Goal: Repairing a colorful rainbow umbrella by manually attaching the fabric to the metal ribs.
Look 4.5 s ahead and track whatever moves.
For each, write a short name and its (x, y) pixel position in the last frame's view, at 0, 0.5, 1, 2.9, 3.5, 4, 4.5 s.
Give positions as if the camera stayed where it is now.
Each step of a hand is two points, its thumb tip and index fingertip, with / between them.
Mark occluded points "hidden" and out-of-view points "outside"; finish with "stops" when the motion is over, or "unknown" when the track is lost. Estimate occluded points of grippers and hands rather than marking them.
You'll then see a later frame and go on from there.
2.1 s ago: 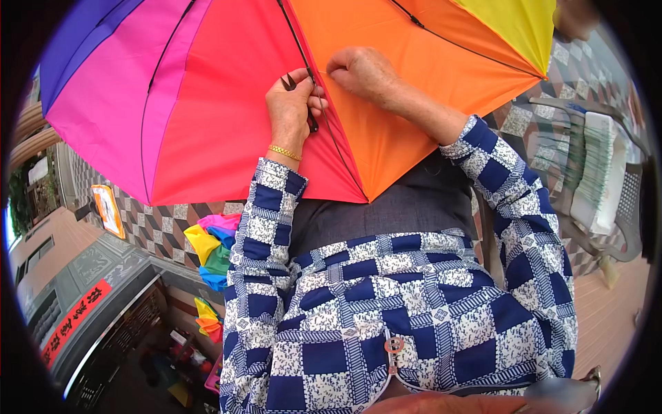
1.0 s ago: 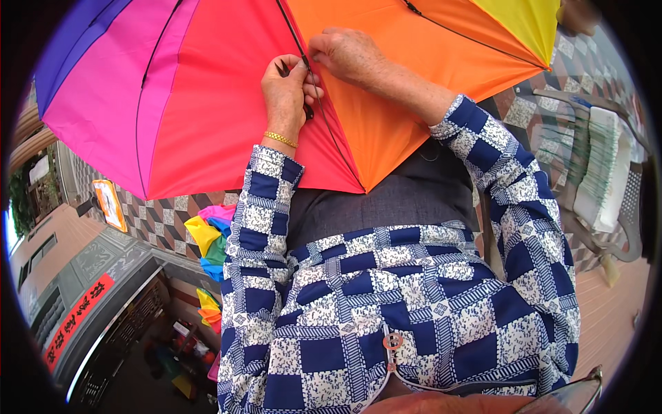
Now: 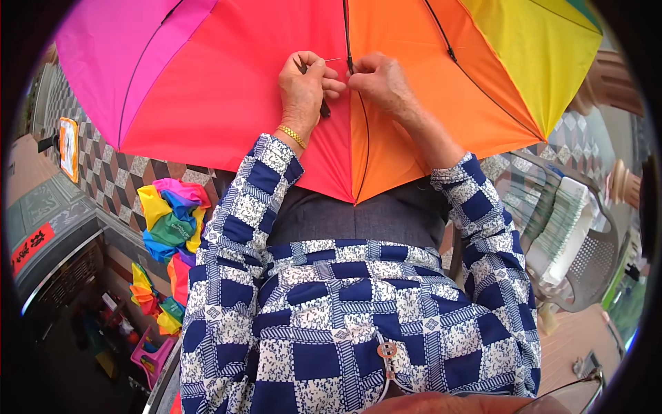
rainbow umbrella: (329, 78) (329, 85) (330, 88) (338, 87) stops
sewing needle with thread: (331, 60) (333, 66) (333, 67) (460, 24) (379, 62) (358, 63) (351, 69)
left hand: (321, 59)/(320, 60) (325, 66)/(324, 67) (326, 67)/(326, 69) (337, 70)/(340, 69) (340, 72)/(340, 69) (339, 70)/(340, 67) (336, 70)/(336, 65)
right hand: (354, 80)/(355, 77) (354, 85)/(351, 80) (352, 84)/(350, 80) (490, 28)/(486, 24) (396, 61)/(391, 59) (374, 66)/(370, 61) (369, 71)/(365, 70)

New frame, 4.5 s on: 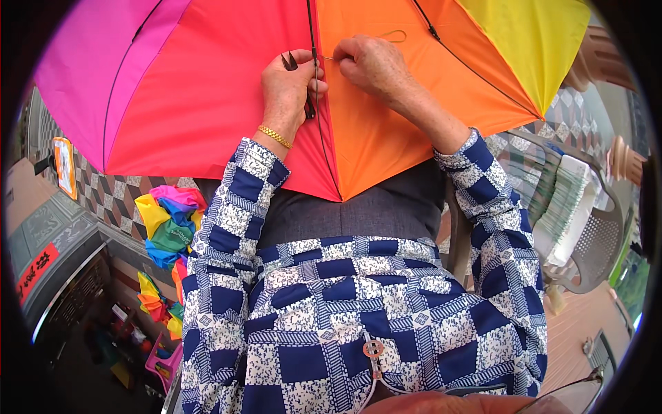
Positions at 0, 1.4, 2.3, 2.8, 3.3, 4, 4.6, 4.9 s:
sewing needle with thread: (327, 58) (319, 52) (316, 53) stops
right hand: (345, 59)/(342, 57) (333, 48)/(325, 47) (328, 56)/(325, 52) (332, 62)/(332, 58) stops

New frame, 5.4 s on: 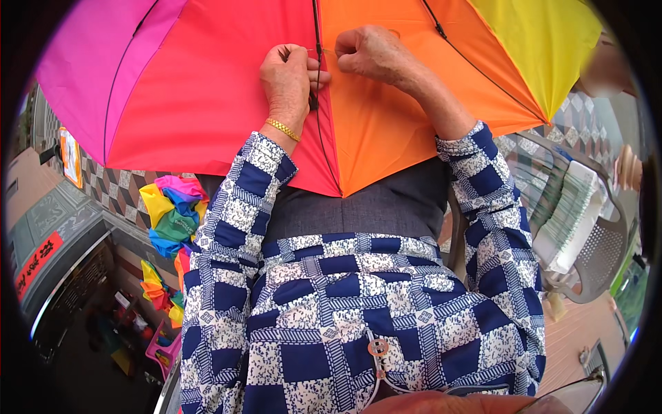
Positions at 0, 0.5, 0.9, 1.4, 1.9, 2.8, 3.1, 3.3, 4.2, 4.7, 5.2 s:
black thread snips: (300, 80) (304, 82) (304, 82) (302, 77) (302, 82) (322, 83) (324, 82) (324, 84) (321, 84) (320, 82) (315, 82)
sewing needle with thread: (304, 50) (304, 50) (316, 49) (319, 47) (308, 48) (317, 45) (316, 44) (321, 44) (322, 48) (326, 46) (330, 48)
left hand: (302, 48)/(304, 51) (299, 50)/(301, 53) (308, 47)/(307, 51) (311, 45)/(311, 48) (299, 49)/(302, 50) (308, 44)/(310, 45) (305, 45)/(306, 46) (310, 44)/(310, 45) (312, 47)/(312, 47) (320, 47)/(320, 51) (319, 48)/(318, 51)
right hand: (348, 60)/(348, 56) (346, 62)/(347, 59) (346, 64)/(344, 61) (347, 62)/(347, 59) (348, 61)/(346, 58) (327, 59)/(335, 69) (335, 62)/(338, 69) (336, 63)/(340, 69) (335, 61)/(333, 66) (332, 63)/(336, 66) (351, 62)/(353, 57)

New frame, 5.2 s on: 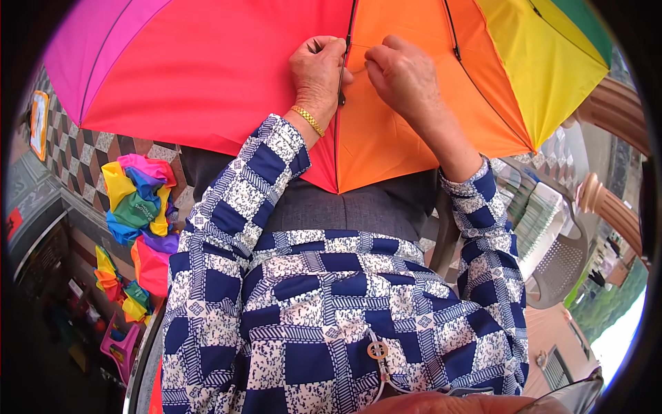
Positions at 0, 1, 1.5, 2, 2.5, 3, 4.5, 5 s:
right hand: (370, 62)/(371, 58) (368, 44)/(369, 39) (356, 42)/(355, 37) (365, 49)/(368, 45) (375, 45)/(372, 35) (377, 60)/(373, 56) (368, 44)/(364, 38) (368, 45)/(367, 38)

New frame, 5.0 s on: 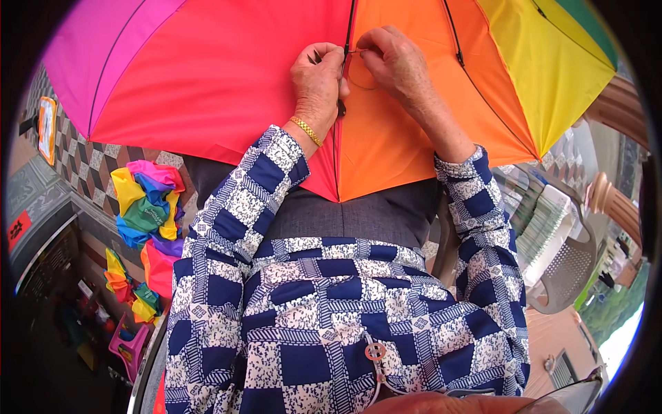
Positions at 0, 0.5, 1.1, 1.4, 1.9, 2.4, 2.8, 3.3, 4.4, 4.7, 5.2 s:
rainbow umbrella: (331, 77) (329, 78) (328, 79) (328, 79) (331, 81) (329, 75) (335, 72) (337, 76) (335, 69) stops
black thread snips: (330, 83) (328, 83) (328, 84) (328, 84) (331, 83) (326, 83) (329, 84) (329, 89) (332, 55) (333, 44) (316, 57)
sewing needle with thread: (354, 51) (352, 53) (353, 51) (354, 51) (360, 52) (493, 45) (564, 67) (569, 69) (420, 56) (372, 63) (355, 40)
left hand: (341, 51)/(339, 52) (338, 49)/(336, 50) (338, 49)/(337, 54) (339, 49)/(338, 54) (342, 49)/(339, 51) (332, 47)/(334, 52) (336, 47)/(339, 54) (332, 52)/(335, 58) (352, 62)/(347, 57) (360, 44)/(359, 47) (339, 32)/(336, 37)
right hand: (365, 51)/(364, 43) (351, 91)/(356, 87) (370, 52)/(364, 41) (363, 52)/(359, 43) (368, 51)/(368, 46) (496, 50)/(492, 53) (562, 74)/(558, 69) (556, 69)/(549, 64) (573, 71)/(572, 72) (382, 69)/(378, 61) (368, 46)/(363, 44)

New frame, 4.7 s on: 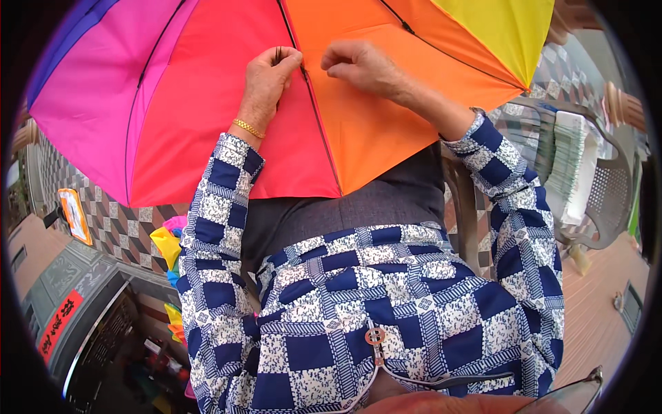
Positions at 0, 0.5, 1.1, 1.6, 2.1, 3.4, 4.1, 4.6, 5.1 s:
rainbow umbrella: (294, 81) (292, 82) (293, 84) (294, 86) (292, 89) (294, 89) stops
black thread snips: (278, 67) (271, 84) (283, 74) (292, 65) (301, 70) (268, 70) (278, 69) (304, 74) (302, 75)
sewing needle with thread: (319, 67) (298, 54) hidden hidden hidden (313, 45) (357, 44) hidden hidden
left hand: (300, 56)/(301, 59) (279, 55)/(279, 60) (295, 65)/(291, 73) (299, 67)/(290, 68) (303, 71)/(298, 65) (286, 53)/(287, 57) (294, 57)/(292, 62) (311, 72)/(305, 67) (309, 73)/(301, 68)
right hand: (329, 68)/(324, 63) (312, 53)/(307, 53) (412, 5)/(413, 8) (431, 14)/(429, 16) outside (329, 43)/(323, 46) (363, 32)/(360, 31) (438, 10)/(431, 11) outside

